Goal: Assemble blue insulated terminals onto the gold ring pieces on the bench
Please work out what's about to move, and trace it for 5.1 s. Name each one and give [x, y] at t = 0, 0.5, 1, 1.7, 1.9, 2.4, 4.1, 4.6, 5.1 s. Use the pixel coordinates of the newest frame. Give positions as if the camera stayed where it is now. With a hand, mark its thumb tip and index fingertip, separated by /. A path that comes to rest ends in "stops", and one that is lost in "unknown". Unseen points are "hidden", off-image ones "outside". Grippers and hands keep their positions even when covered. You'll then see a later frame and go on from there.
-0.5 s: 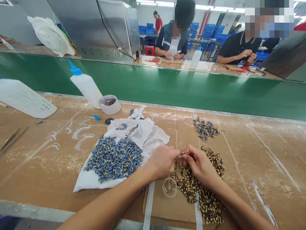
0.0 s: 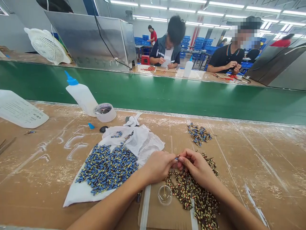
small blue terminal with gold ring piece: [177, 158] [178, 157] [201, 132] hidden hidden hidden hidden hidden hidden
left hand: [173, 162]/[173, 168] [175, 161]/[175, 167] [175, 159]/[176, 160] [174, 157]/[170, 165] [167, 148]/[166, 155] outside unknown
right hand: [180, 158]/[179, 164] [181, 156]/[178, 162] [205, 130]/[202, 132] [214, 150]/[198, 148] [216, 162]/[199, 152] [216, 170]/[201, 159] unknown

